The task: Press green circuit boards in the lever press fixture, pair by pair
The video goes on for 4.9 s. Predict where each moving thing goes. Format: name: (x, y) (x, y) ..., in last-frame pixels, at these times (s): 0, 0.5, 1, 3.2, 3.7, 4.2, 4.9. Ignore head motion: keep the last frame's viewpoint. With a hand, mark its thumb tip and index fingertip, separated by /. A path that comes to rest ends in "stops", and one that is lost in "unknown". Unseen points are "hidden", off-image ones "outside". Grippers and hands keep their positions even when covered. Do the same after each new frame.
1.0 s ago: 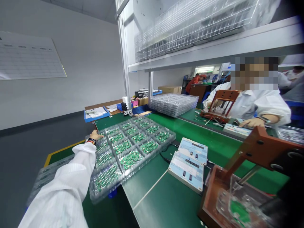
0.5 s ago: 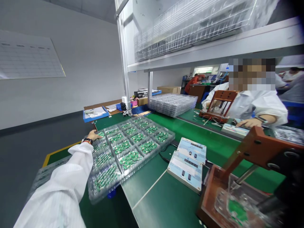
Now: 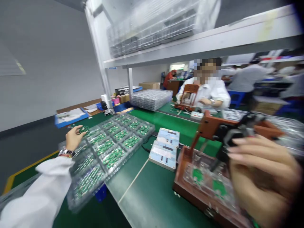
red-handled press lever: (247, 130) (259, 139) (282, 155) (261, 98) stops
green circuit board: (219, 187) (219, 187) (219, 187) hidden outside stops
green circuit board: hidden hidden (189, 214) (187, 223) (184, 221) (193, 179) (203, 177)
green circuit board: hidden hidden outside outside outside outside (219, 186)
green circuit board: (84, 130) outside outside stops
left hand: (90, 133)/(87, 129) outside outside outside/(189, 211) (176, 219)/(188, 218) (190, 174)/(188, 169) (200, 179)/(208, 175)
right hand: (224, 153)/(230, 150) (246, 156)/(241, 146) (262, 155)/(260, 142) unknown

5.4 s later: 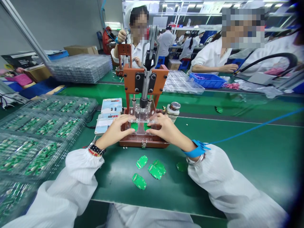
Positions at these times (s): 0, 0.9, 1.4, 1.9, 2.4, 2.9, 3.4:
red-handled press lever: (152, 39) (152, 39) (152, 39) (149, 41) (147, 76) (148, 77) (148, 79)
left hand: (135, 129)/(137, 121) (130, 126)/(133, 119) (123, 122)/(125, 118) (114, 120)/(116, 117) (117, 128)/(118, 109) (114, 129)/(115, 108) (111, 130)/(112, 108)
right hand: (146, 132)/(147, 127) (147, 131)/(147, 129) (146, 134)/(145, 130) (152, 18)/(147, 34) (148, 102)/(132, 103) (142, 103)/(132, 100) (144, 102)/(132, 97)

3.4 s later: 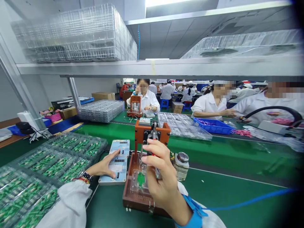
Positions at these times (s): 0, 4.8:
red-handled press lever: (155, 147) (126, 138)
left hand: (116, 178)/(120, 150) (113, 155)/(112, 152)

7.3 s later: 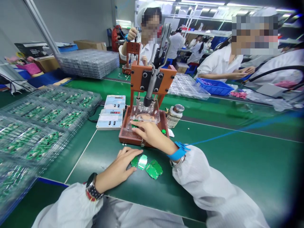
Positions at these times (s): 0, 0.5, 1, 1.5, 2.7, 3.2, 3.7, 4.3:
green circuit board: (135, 123) (157, 138) (192, 126) (238, 110) (238, 110) (238, 110) (238, 110) hidden
green circuit board: (135, 161) (138, 166) (136, 169) (122, 142) (136, 125) stops
green circuit board: (143, 162) (143, 162) (143, 162) (140, 171) (149, 126) stops
left hand: (133, 166)/(145, 151) (138, 169)/(149, 163) (136, 174)/(146, 165) (125, 144)/(129, 138) (137, 127)/(139, 118) (135, 127)/(140, 116) (135, 128)/(137, 116) (117, 114)/(119, 111)
right hand: (134, 129)/(130, 122) (158, 148)/(148, 143) (200, 109)/(201, 104) (134, 181)/(135, 167) (146, 131)/(146, 126) (148, 130)/(146, 127) (151, 129)/(145, 126) unknown

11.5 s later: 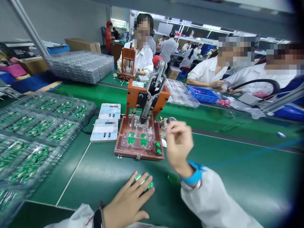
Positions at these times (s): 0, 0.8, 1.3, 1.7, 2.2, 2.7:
green circuit board: (131, 137) (131, 138) (144, 166) (171, 141) (195, 119) (195, 119)
green circuit board: (141, 181) (141, 183) (139, 161) (137, 142) (135, 142) (131, 140)
green circuit board: (149, 184) (143, 176) (142, 165) (142, 156) (141, 143) (142, 141)
left hand: (147, 215)/(156, 190) (138, 188)/(148, 176) (137, 185)/(145, 182) (135, 144)/(141, 141) (135, 144)/(137, 134) (131, 142)/(135, 132)
right hand: (169, 127)/(169, 131) (129, 144)/(127, 139) (142, 171)/(140, 161) (186, 111)/(189, 109) (141, 147)/(139, 140) (141, 146)/(139, 140)

